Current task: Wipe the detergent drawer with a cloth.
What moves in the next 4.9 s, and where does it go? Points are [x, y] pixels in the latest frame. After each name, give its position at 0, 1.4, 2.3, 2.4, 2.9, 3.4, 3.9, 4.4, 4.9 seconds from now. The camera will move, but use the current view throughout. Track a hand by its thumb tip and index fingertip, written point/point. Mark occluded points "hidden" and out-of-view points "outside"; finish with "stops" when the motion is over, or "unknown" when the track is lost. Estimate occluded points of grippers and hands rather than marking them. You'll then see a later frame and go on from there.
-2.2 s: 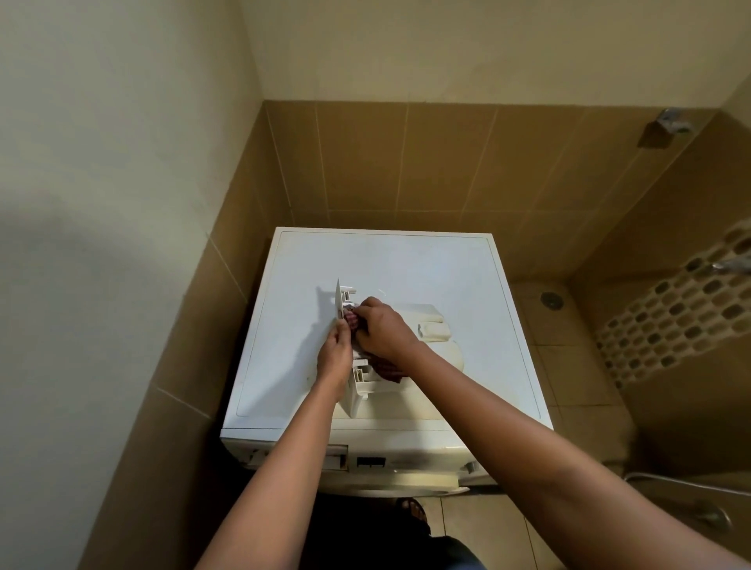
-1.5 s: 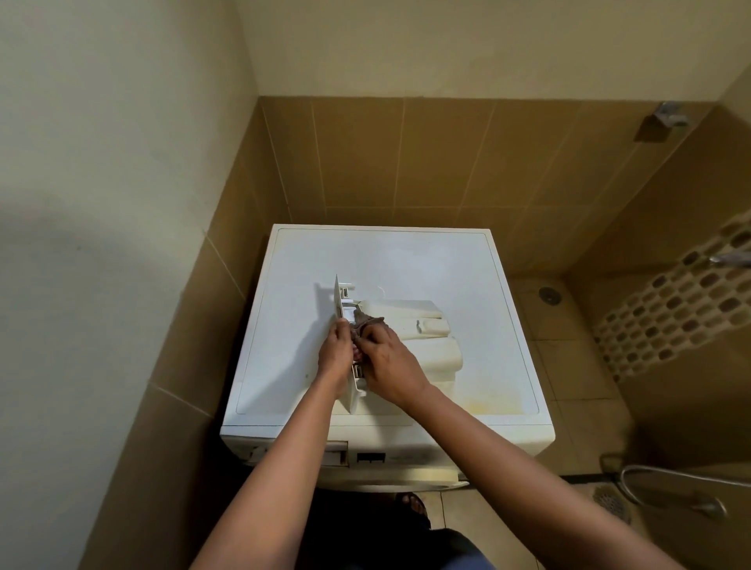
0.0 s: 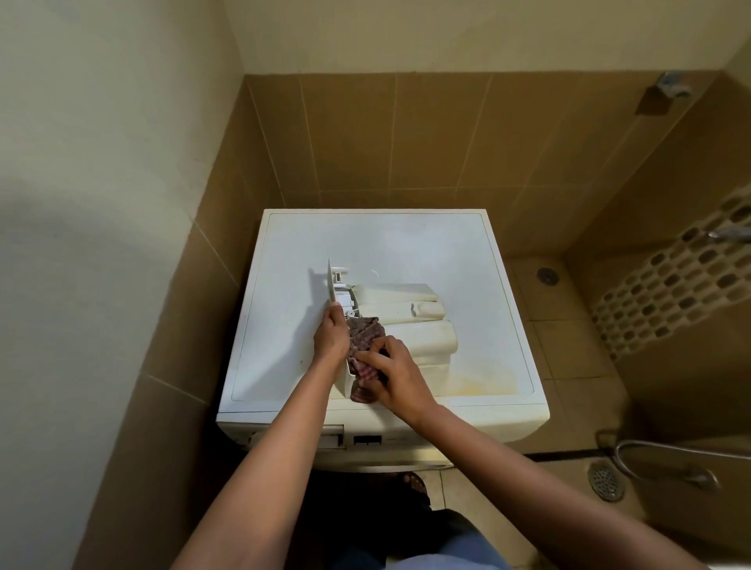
white detergent drawer: [390, 330] [379, 318] [388, 317] [387, 317] [388, 320] [389, 324] [388, 325] [390, 325] [396, 323]
red checkered cloth: [365, 355] [360, 303] [388, 344] [383, 341] [409, 311] [397, 281] [393, 251] [416, 257] [417, 261]
left hand: [332, 303]/[334, 305] [333, 305]/[347, 311] [334, 303]/[346, 312] [334, 303]/[346, 310] [334, 301]/[346, 308] [333, 301]/[345, 309] [334, 302]/[347, 315] [348, 287]/[329, 277] [404, 284]/[395, 269]
right hand: [365, 379]/[357, 354] [359, 293]/[347, 283] [384, 333]/[372, 333] [391, 339]/[375, 344] [394, 272]/[409, 286] [408, 262]/[419, 266] [413, 230]/[421, 234] [424, 216]/[431, 221] [424, 205]/[432, 205]

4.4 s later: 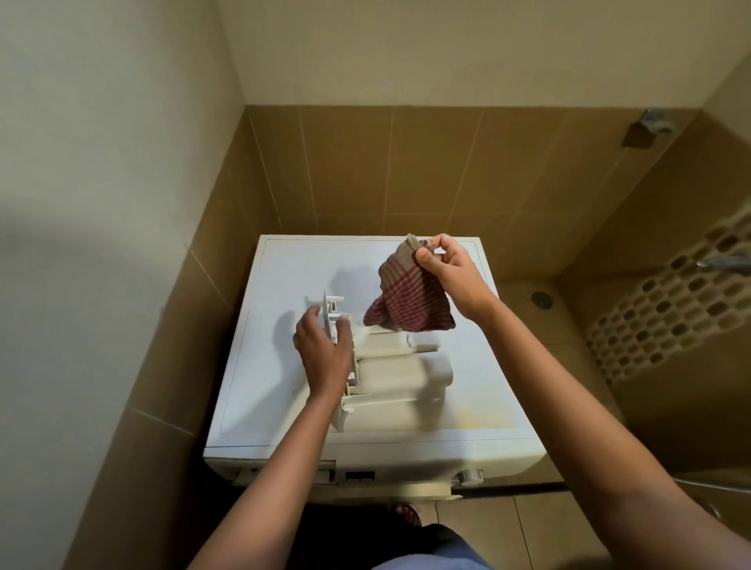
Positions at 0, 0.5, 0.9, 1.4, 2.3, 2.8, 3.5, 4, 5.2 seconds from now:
red checkered cloth: [410, 291] [410, 296] [416, 286] [403, 299] [387, 342] [387, 337] [386, 341] [374, 365] [396, 366]
left hand: [341, 319]/[323, 308] [397, 319]/[388, 302] [389, 285]/[392, 295] [382, 262]/[399, 272] [382, 375]/[364, 364] [382, 372]/[381, 352] [377, 362]/[374, 350] [328, 332]/[325, 334] [325, 340]/[325, 339]
right hand: [417, 251]/[424, 256] [416, 241]/[425, 241] [423, 243]/[431, 239] [396, 294]/[406, 259] [412, 367]/[395, 356] [399, 386]/[395, 379] [385, 328]/[403, 320] [362, 364]/[363, 340] [398, 348]/[399, 325]

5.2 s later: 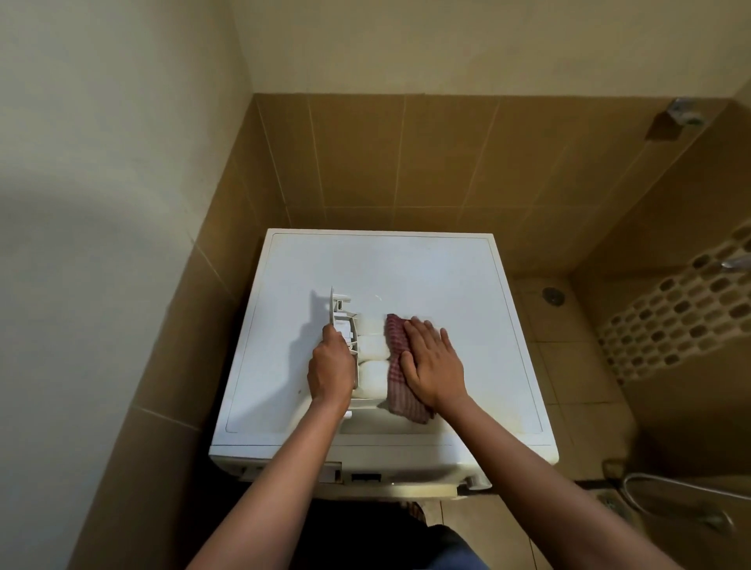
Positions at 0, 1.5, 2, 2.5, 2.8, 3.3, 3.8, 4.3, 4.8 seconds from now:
red checkered cloth: [405, 368] [424, 375] [417, 372] [398, 366] [388, 368] [400, 356] [380, 369] [434, 388] [447, 380]
right hand: [407, 350]/[408, 324] [426, 361]/[441, 335] [412, 370]/[429, 348] [383, 379]/[400, 357] [376, 354]/[391, 328] [392, 312]/[393, 318] [369, 376]/[371, 349] [435, 408]/[433, 368] [453, 347]/[460, 350]

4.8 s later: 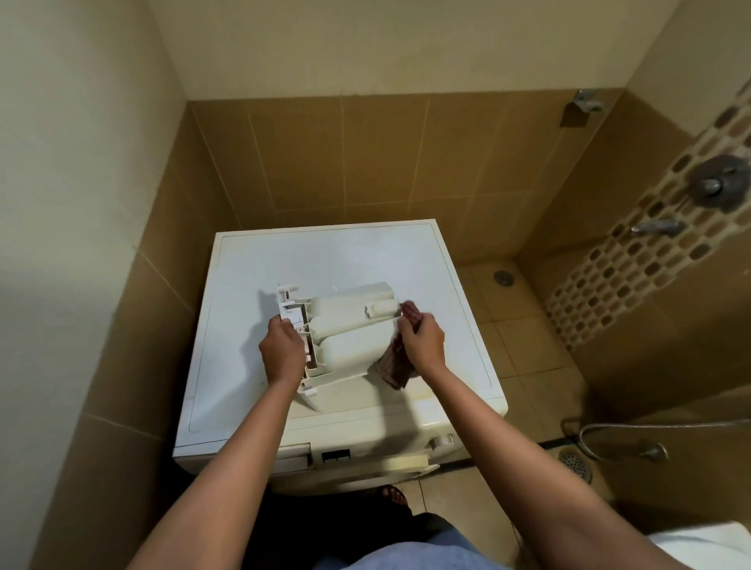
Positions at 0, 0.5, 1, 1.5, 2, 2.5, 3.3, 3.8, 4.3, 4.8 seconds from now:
white detergent drawer: [343, 335] [322, 297] [318, 299] [327, 317] [304, 299] [319, 332] [331, 340] [338, 360] stops
red checkered cloth: [400, 350] [365, 270] [342, 304] [381, 315] [369, 292] [360, 327] [334, 405] [377, 336] [388, 323] [344, 324]
left hand: [280, 322]/[285, 325] [274, 305]/[295, 328] [232, 294]/[298, 308] [295, 297]/[307, 313] [284, 327]/[294, 307] [298, 367]/[287, 319] [306, 365]/[286, 341] [304, 389]/[283, 356] [273, 321]/[267, 306] [282, 311]/[293, 308]
right hand: [402, 318]/[409, 322] [352, 259]/[366, 258] [359, 294]/[339, 286] [368, 312]/[359, 290] [373, 255]/[369, 247] [343, 308]/[345, 287] [313, 399]/[313, 380] [384, 308]/[378, 307] [397, 295]/[403, 295] [347, 331]/[348, 319]

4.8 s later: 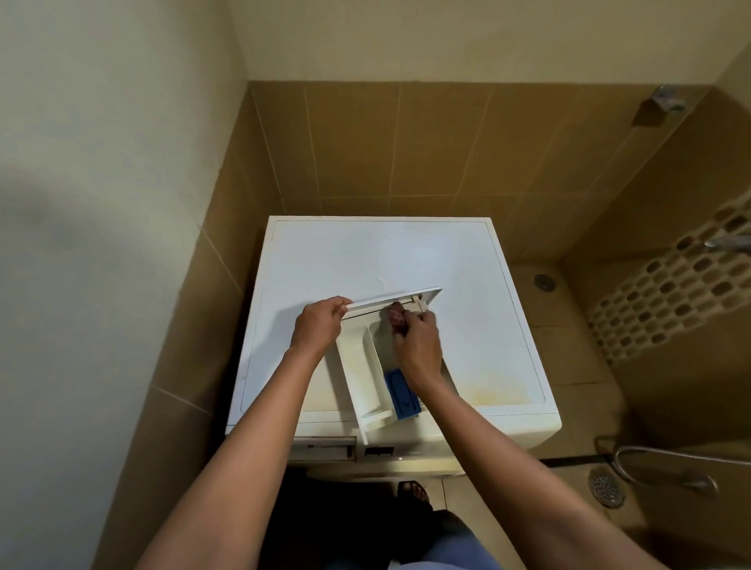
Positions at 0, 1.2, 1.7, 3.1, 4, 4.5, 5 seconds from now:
red checkered cloth: [400, 321] [396, 344] [386, 327] [419, 361] [427, 350] [426, 376] [428, 354]
right hand: [403, 329]/[404, 317] [350, 347]/[349, 334] [396, 329]/[397, 318] [417, 324]/[419, 312] [434, 327]/[421, 303] [431, 344]/[427, 335] [439, 335]/[427, 310]

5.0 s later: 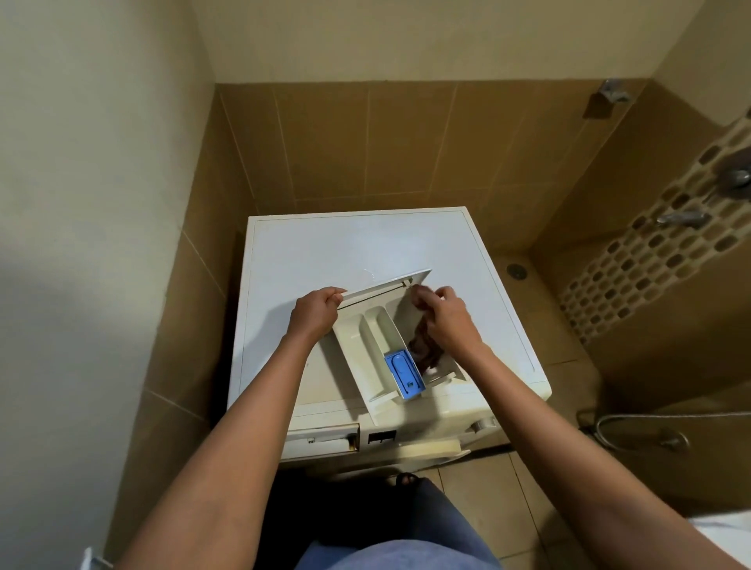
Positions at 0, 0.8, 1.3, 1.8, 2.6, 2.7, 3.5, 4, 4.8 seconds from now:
white detergent drawer: [388, 340] [388, 337] [388, 339] [389, 341] [388, 340] [387, 339] [389, 313] [351, 282] [358, 284]
red checkered cloth: [424, 335] [373, 313] [376, 325] [371, 343] [359, 352] [360, 359] [412, 353] [413, 310] [358, 270]
left hand: [335, 291]/[343, 289] [335, 291]/[343, 289] [336, 294]/[344, 292] [335, 294]/[345, 291] [335, 294]/[344, 292] [336, 293]/[344, 290] [306, 291]/[305, 312] [318, 262]/[337, 277] [321, 252]/[325, 266]
right hand: [433, 315]/[419, 292] [382, 332]/[375, 314] [372, 331]/[373, 327] [361, 331]/[353, 317] [367, 372]/[363, 356] [369, 374]/[363, 360] [381, 351]/[374, 340] [409, 331]/[393, 308] [359, 281]/[356, 245]

